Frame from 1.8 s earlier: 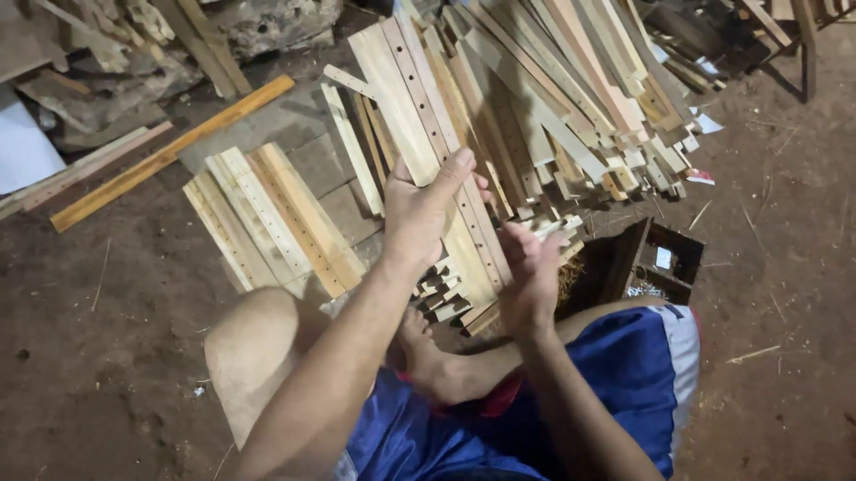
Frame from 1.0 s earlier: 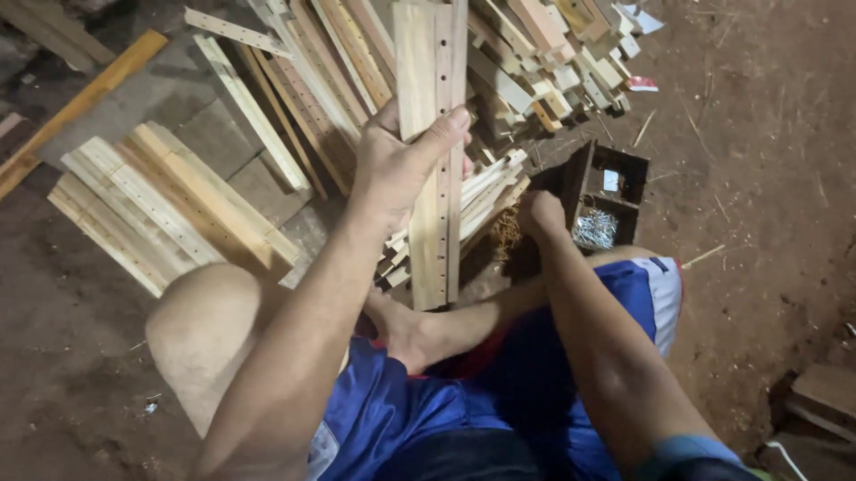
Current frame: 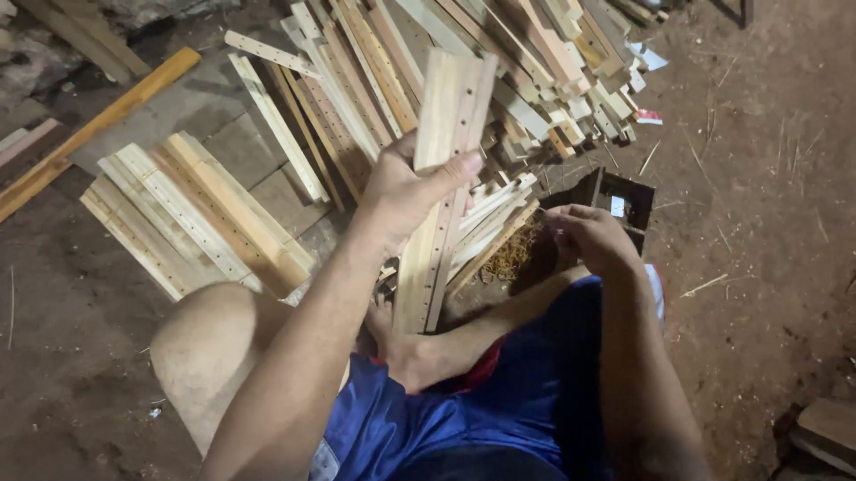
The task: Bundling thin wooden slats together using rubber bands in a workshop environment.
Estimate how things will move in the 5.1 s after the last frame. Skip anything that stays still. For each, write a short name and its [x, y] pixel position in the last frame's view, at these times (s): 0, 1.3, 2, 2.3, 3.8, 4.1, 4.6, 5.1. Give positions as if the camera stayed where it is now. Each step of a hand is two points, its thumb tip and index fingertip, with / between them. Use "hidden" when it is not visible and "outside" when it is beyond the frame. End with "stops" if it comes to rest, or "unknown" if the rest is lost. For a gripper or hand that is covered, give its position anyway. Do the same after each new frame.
wide bundle of drilled wooden slats: [439, 190] [433, 198] [439, 205] [425, 184] [426, 200] [426, 197] [448, 233] [461, 248]
thin pale wooden slat: [492, 249] [492, 249] [492, 249] [492, 249] [492, 249] [475, 287] [459, 318] [459, 318]
tan rubber band: [546, 214] [532, 199] [462, 198] [413, 150] [411, 298] [399, 291] [406, 333] hidden
tan rubber band: hidden hidden hidden hidden hidden hidden [499, 197] [531, 176]
left hand: [472, 151]/[454, 154] [472, 192]/[468, 177] [459, 190]/[458, 177] [457, 156]/[431, 149] [456, 158]/[447, 167] [452, 165]/[446, 164] [481, 203]/[482, 186] [502, 251]/[481, 233]
right hand: [553, 217]/[550, 220] [615, 177]/[591, 184] [478, 220]/[454, 198] [419, 314]/[423, 286] [506, 247]/[519, 247] [515, 237]/[527, 237] [508, 172]/[503, 182] [567, 173]/[526, 153]

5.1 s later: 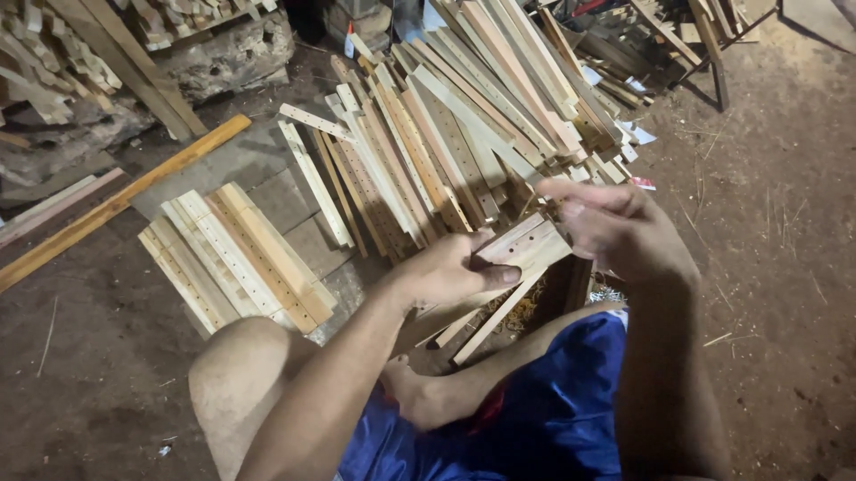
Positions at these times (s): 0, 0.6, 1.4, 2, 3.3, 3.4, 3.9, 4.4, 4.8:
wide bundle of drilled wooden slats: [481, 278] [473, 248] [445, 233] [422, 255] [427, 255] [423, 255] [399, 250] [419, 259] [374, 240]
tan rubber band: hidden hidden [420, 322] hidden hidden hidden hidden [457, 320] hidden
tan rubber band: [546, 214] [527, 232] [462, 188] hidden hidden hidden [379, 192] [398, 196] [360, 182]
left hand: [520, 280]/[498, 267] [489, 235]/[495, 221] [469, 223]/[453, 179] [403, 137]/[399, 134] [433, 178]/[408, 170] [419, 167]/[405, 165] [350, 142]/[348, 139] [362, 145]/[363, 143] [338, 158]/[323, 149]
right hand: [577, 212]/[541, 195] [598, 200]/[561, 216] [490, 239]/[486, 229] [416, 344]/[429, 322] [429, 327]/[439, 337] [425, 328]/[435, 339] [454, 321]/[437, 304] [515, 312]/[479, 311] [400, 321]/[416, 277]

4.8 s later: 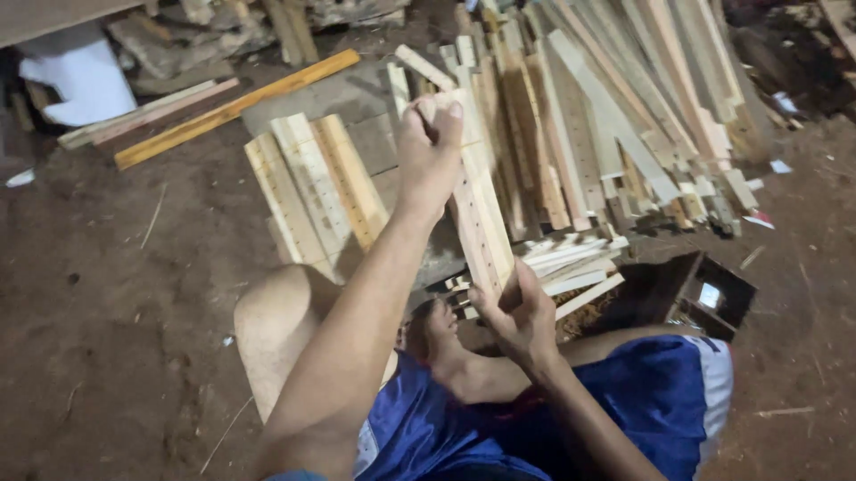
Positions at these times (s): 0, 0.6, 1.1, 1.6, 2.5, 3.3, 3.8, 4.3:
wide bundle of drilled wooden slats: [475, 207] [351, 172] [345, 169] [359, 186] stops
tan wooden slat with holes: hidden hidden hidden hidden hidden [546, 188] [604, 219] [528, 324]
gray-white wooden slat: [613, 118] [613, 118] [613, 118] [613, 118] [613, 118] [613, 118] [613, 118] [522, 195]
left hand: [453, 114]/[438, 102] [353, 188]/[329, 179] [360, 203]/[329, 179] [444, 159]/[443, 177] [508, 140]/[513, 144] [501, 147]/[502, 163] [536, 249]/[541, 248] [505, 176]/[492, 182]
right hand: [471, 295]/[496, 255] [360, 233]/[386, 229] [363, 236]/[380, 214] [445, 198]/[453, 169] [616, 186]/[634, 175] [558, 226]/[552, 236] [545, 254]/[547, 237] [571, 278]/[570, 282]

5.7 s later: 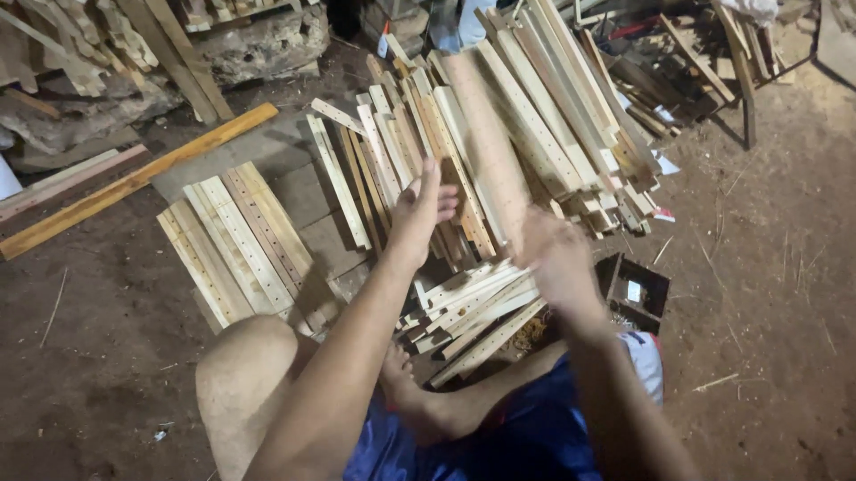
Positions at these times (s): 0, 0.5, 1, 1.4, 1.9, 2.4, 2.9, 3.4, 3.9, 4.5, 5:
narrow bundle of pink and pale drilled slats: [490, 154] [417, 209] [423, 209] [425, 213] [413, 209] [415, 210] [415, 205] [413, 204] [436, 210] [435, 225] [513, 232]
greenish-yellow wooden slat: [518, 132] [518, 132] [511, 103] [495, 129] [476, 182] [530, 303] hidden hidden hidden hidden hidden
left hand: [434, 166]/[439, 185] [417, 173]/[425, 196] [430, 182]/[438, 201] [414, 178]/[438, 192] [405, 184]/[421, 196] [413, 180]/[425, 195] [408, 166]/[423, 191] [414, 164]/[432, 185] [429, 175]/[442, 193] [422, 174]/[435, 203] [491, 173]/[499, 189]
right hand: [529, 227]/[521, 249] [543, 192]/[554, 188] [555, 170]/[560, 172] [558, 169]/[544, 184] [487, 265]/[475, 268] [458, 321]/[458, 328] [501, 233]/[503, 237] [512, 172]/[513, 187] [453, 291]/[452, 274] [432, 361]/[439, 290] [526, 315]/[529, 317]

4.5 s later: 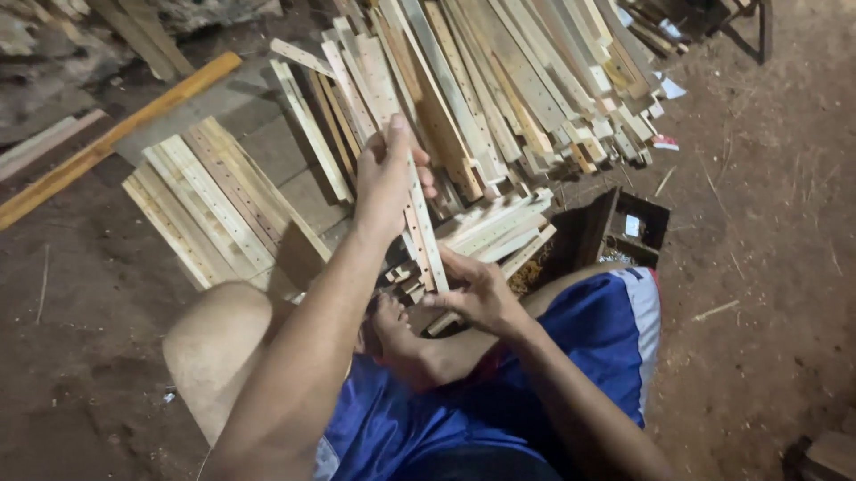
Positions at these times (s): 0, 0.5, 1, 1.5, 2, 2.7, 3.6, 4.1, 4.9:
narrow bundle of pink and pale drilled slats: [407, 171] [475, 170] [468, 170] [456, 168] [467, 177] [484, 212] [505, 234] [474, 223] [467, 205]
tan rubber band: hidden hidden hidden hidden [578, 225] [513, 201] [509, 190] [507, 183] [530, 182]
left hand: [396, 118]/[415, 150] [470, 109]/[482, 128] [474, 116]/[481, 128] [467, 129]/[471, 141] [492, 146]/[485, 164] [515, 193]/[514, 194] [533, 241]/[513, 240] [504, 172]/[505, 199] [487, 169]/[492, 191]
right hand: [423, 315]/[427, 243] [523, 263]/[526, 265] [540, 269]/[542, 270] [554, 253]/[553, 253] [582, 219]/[583, 238] [531, 179]/[515, 182] [584, 111]/[556, 123] [527, 152]/[506, 171] [567, 190]/[559, 198]

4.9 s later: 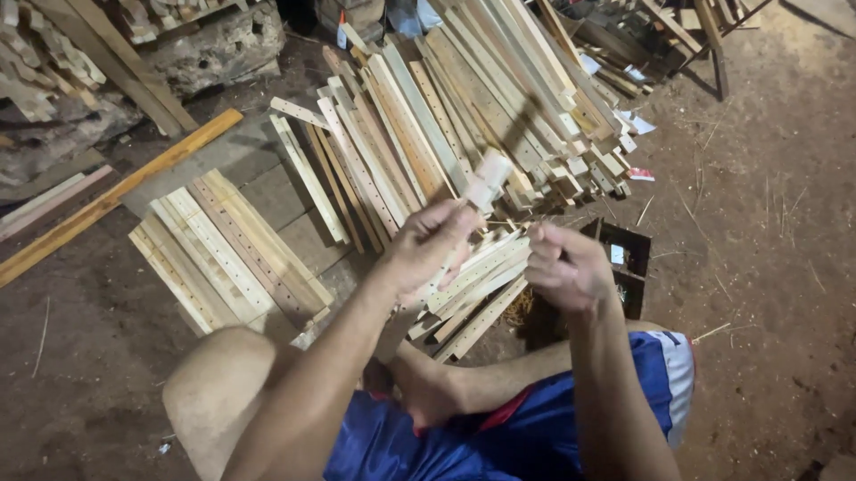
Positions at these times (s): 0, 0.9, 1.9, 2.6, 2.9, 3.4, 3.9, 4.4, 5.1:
narrow bundle of pink and pale drilled slats: [448, 247] [444, 245] [450, 262] [449, 260] [452, 258] [471, 283] [485, 286] [456, 273] [421, 243]
tan rubber band: [506, 223] [440, 185] [404, 348] [407, 343] [402, 339] [414, 363] [414, 363] [414, 362] hidden
tan rubber band: hidden hidden hidden hidden [543, 264] [524, 249] [544, 250] [504, 248] [399, 160]
left hand: [464, 214]/[470, 233] [468, 201]/[455, 211] [484, 224]/[473, 226] [482, 217]/[475, 222] [485, 218]/[477, 218] [510, 246]/[510, 252] [516, 284]/[513, 285] [487, 233]/[485, 234] [411, 160]/[425, 193]
right hand: [543, 228]/[535, 236] [440, 312]/[448, 272] [571, 240]/[569, 247] [528, 287]/[538, 292] [544, 271]/[543, 270] [537, 238]/[531, 246] [569, 227]/[554, 230] [538, 271]/[541, 303] [439, 331]/[444, 299]

